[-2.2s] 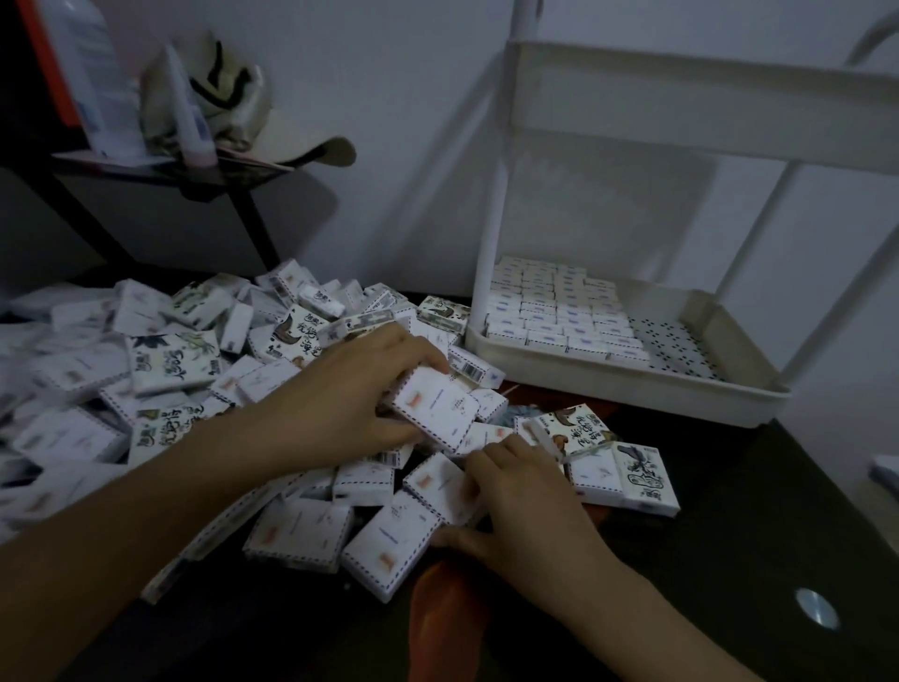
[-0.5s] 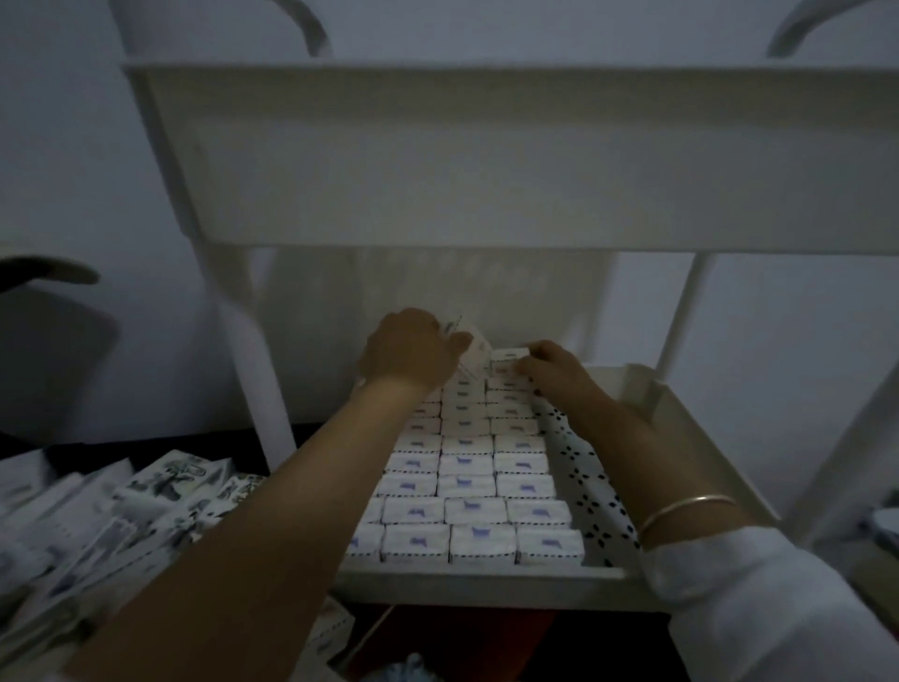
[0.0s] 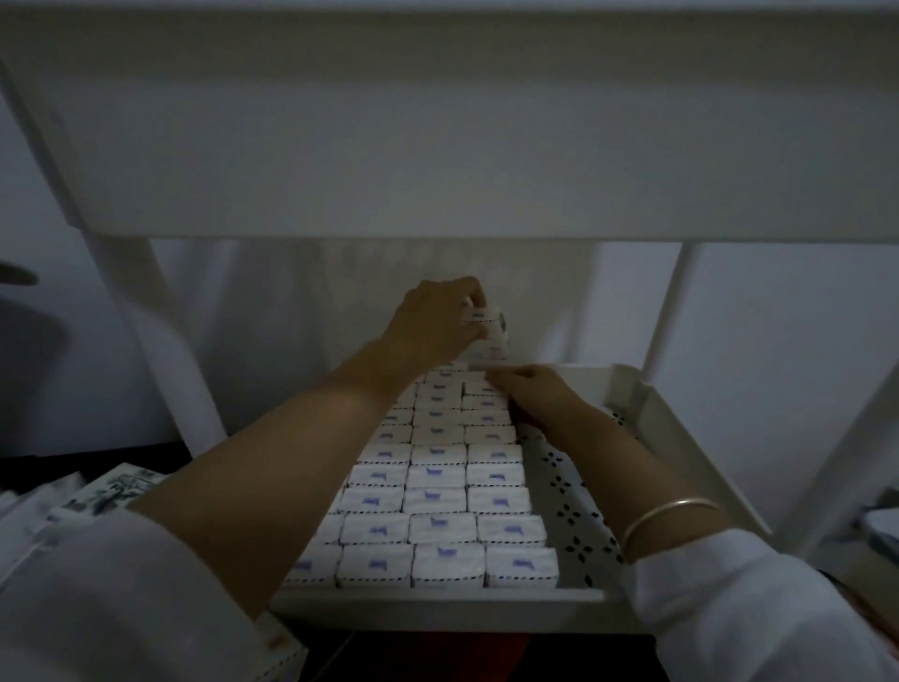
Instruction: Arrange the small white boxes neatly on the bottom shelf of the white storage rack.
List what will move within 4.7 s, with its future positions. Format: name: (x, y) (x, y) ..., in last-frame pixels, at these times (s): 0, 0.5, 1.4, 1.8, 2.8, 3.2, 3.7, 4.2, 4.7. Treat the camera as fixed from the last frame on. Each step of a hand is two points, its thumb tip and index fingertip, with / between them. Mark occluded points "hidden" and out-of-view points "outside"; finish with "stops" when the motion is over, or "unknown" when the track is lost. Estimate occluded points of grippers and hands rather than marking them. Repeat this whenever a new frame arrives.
small white box: (485, 332) (495, 357) hidden hidden hidden hidden hidden hidden hidden
small white box: outside outside outside outside outside outside (428, 644) (548, 444) (582, 519)
small white box: outside outside outside outside outside (663, 551) (600, 548) (588, 557) (595, 563)
left hand: (487, 329)/(480, 308) (494, 357)/(489, 343) outside outside outside outside/(436, 640) (453, 543)/(475, 557) (548, 454)/(571, 408) (600, 515)/(593, 485)
right hand: (484, 371)/(487, 383) (480, 362)/(522, 356) (421, 533)/(416, 532) outside outside (626, 530)/(638, 486) (591, 559)/(560, 513) (594, 556)/(587, 549) (639, 524)/(631, 543)

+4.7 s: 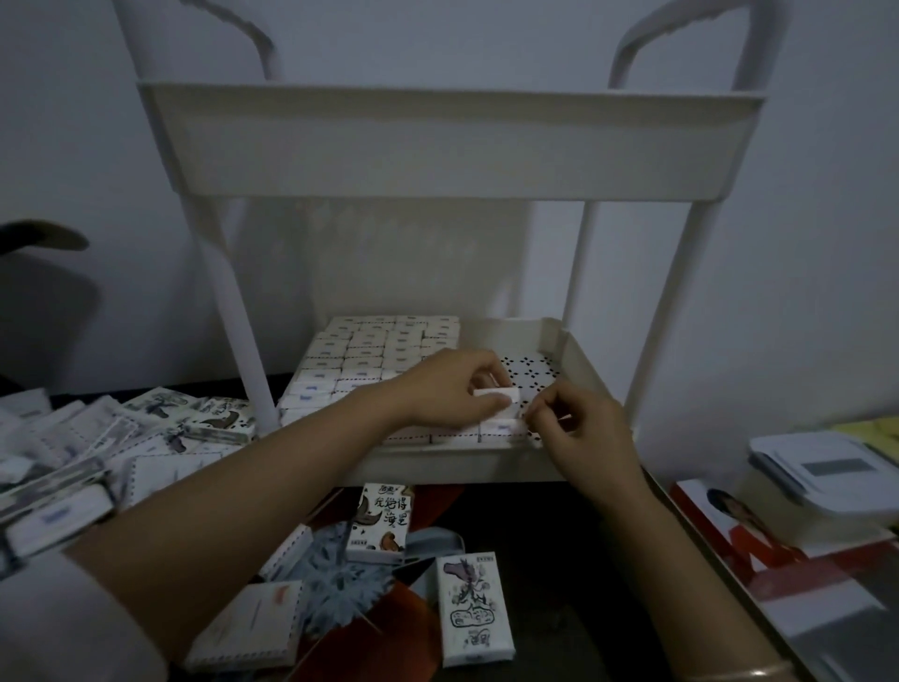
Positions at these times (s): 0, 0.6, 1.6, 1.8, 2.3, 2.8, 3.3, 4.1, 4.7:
small white box: outside outside outside outside outside (354, 584) (371, 487) (433, 378) (491, 343)
small white box: (249, 626) (249, 626) (261, 625) (320, 553) (419, 505) (530, 370) (497, 378) (463, 391) (463, 391)
left hand: (509, 401)/(508, 386) (319, 478)/(348, 473) outside outside/(265, 644) outside/(354, 640) (376, 627)/(402, 533) (396, 510)/(399, 451) (461, 411)/(447, 335) (518, 366)/(483, 311)
right hand: (534, 404)/(528, 415) (365, 502)/(345, 501) (288, 660)/(269, 601) (342, 582)/(341, 521) (438, 532)/(441, 458) (536, 361)/(551, 347) (482, 375)/(508, 370) (516, 385)/(499, 362) (505, 346)/(508, 363)

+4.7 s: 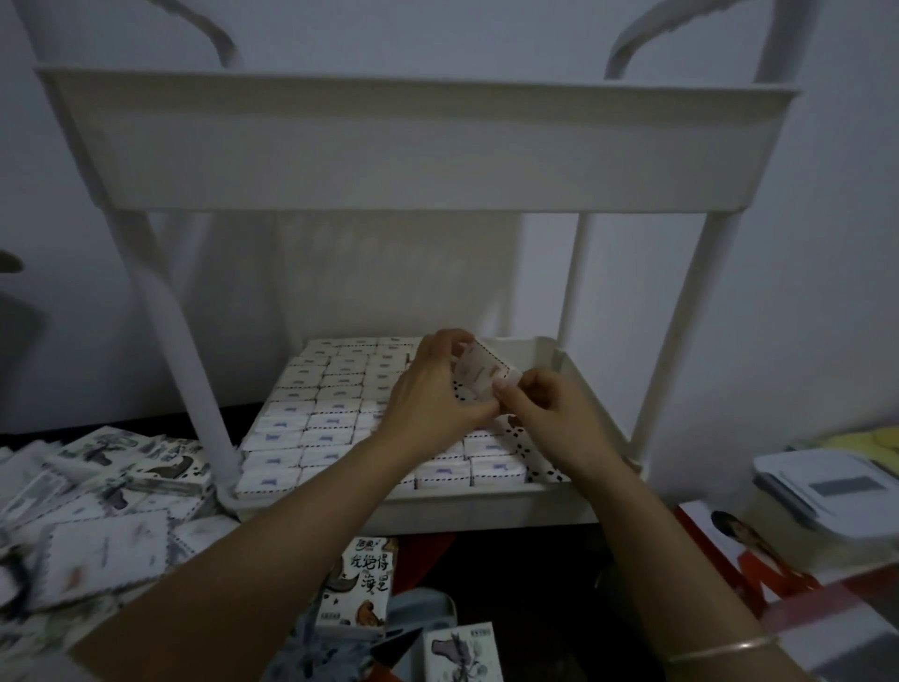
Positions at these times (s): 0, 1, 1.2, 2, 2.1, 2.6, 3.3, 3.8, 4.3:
small white box: (482, 370) (444, 410) stops
small white box: hidden outside outside outside outside (202, 678) (356, 465) (390, 400) (418, 353)
small white box: (229, 629) (229, 629) (229, 629) outside outside (374, 578) (513, 411) (505, 348) (475, 392)
left hand: (512, 395)/(473, 334) (271, 443)/(306, 441) (69, 583)/(112, 606) outside outside outside/(253, 631) (358, 504)/(336, 476) (400, 420)/(373, 398) (431, 363)/(407, 324)
right hand: (498, 372)/(501, 390) (481, 416)/(480, 359) (368, 460)/(337, 427) outside/(156, 662) outside/(162, 649) (369, 581)/(360, 564) (465, 412)/(486, 378) (487, 343)/(500, 305) (487, 383)/(471, 363)

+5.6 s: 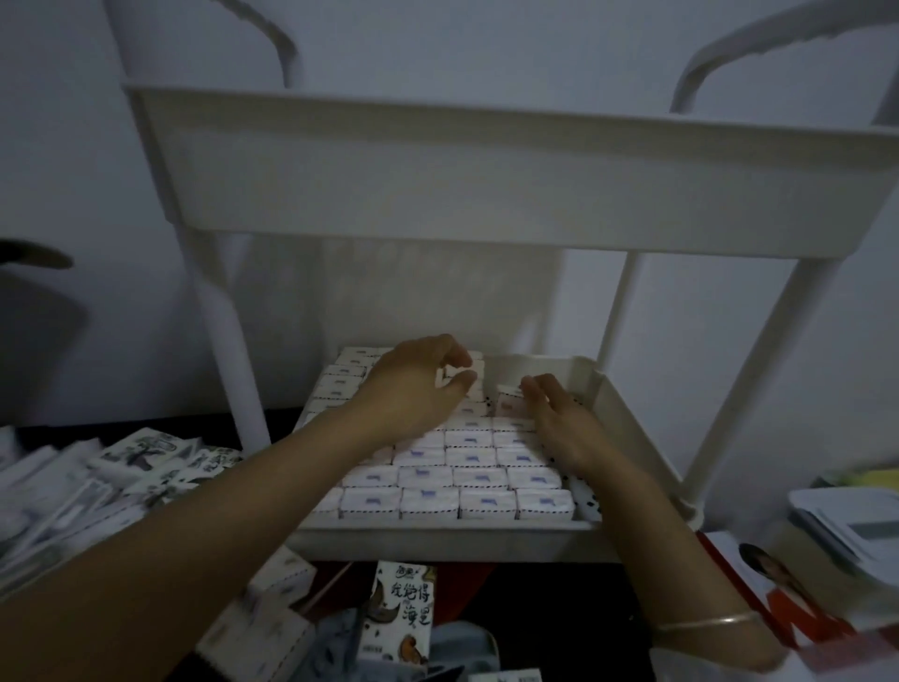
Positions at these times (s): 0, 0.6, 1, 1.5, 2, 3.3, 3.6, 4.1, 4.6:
small white box: (511, 402) (508, 421) hidden hidden hidden hidden hidden hidden hidden
small white box: (256, 641) (256, 641) (256, 641) (243, 645) (366, 544) (430, 425) (442, 413) (484, 353) (507, 361)
small white box: (278, 579) (278, 579) (278, 579) (314, 631) (512, 439) (525, 365) (518, 374) (542, 378) (549, 383)
left hand: (473, 369)/(470, 360) (376, 431)/(390, 426) (126, 621)/(143, 644) outside/(174, 636) outside/(347, 567) (435, 423)/(443, 395) (424, 431)/(455, 383) (507, 347)/(485, 334) (532, 356)/(513, 339)
right hand: (523, 377)/(519, 388) (516, 386)/(523, 359) (246, 625)/(232, 613) outside/(273, 619) (478, 484)/(500, 461) (512, 358)/(502, 362) (505, 359)/(496, 374) (539, 360)/(519, 391) (553, 379)/(539, 378)

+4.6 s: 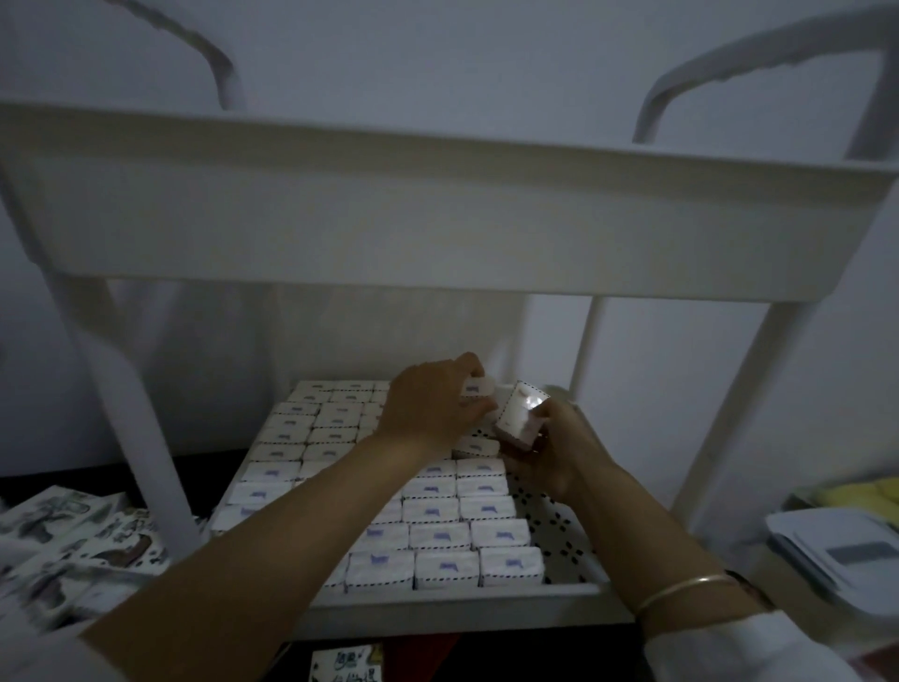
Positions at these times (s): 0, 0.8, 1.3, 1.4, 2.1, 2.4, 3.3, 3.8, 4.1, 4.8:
small white box: (521, 415) (535, 402) (473, 412) (470, 422) (463, 447) (463, 447) (463, 447) hidden hidden hidden
small white box: hidden hidden hidden hidden hidden hidden outside outside outside (370, 462)
small white box: outside outside outside outside outside outside (266, 645) (457, 518) (506, 419) (489, 391)
left hand: (500, 390)/(480, 371) (493, 425)/(486, 412) (455, 423)/(456, 407) (427, 422)/(430, 406) outside unknown
right hand: (524, 411)/(510, 410) (494, 400)/(515, 409) (490, 419)/(476, 415) (495, 416)/(476, 429) (241, 649)/(213, 632) outside outside (416, 648)/(429, 582) (519, 448)/(510, 413) (459, 366)/(488, 379)

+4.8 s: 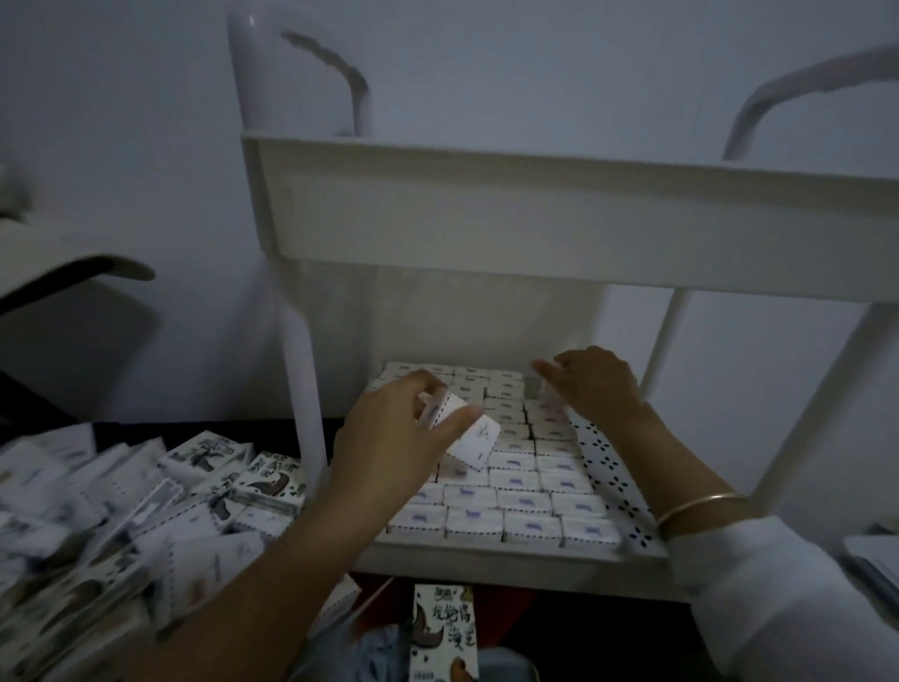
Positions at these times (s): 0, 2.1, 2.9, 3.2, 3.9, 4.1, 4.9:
small white box: hidden hidden hidden hidden outside outside (487, 393)
small white box: hidden hidden hidden hidden outside outside (598, 393)
left hand: (483, 402)/(452, 404) (468, 404)/(454, 365) (369, 525)/(399, 534) outside outside outside (484, 406)/(481, 394)
right hand: (535, 356)/(559, 372) (556, 397)/(552, 404) (434, 440)/(442, 421) outside outside outside/(34, 566) (600, 398)/(606, 378)

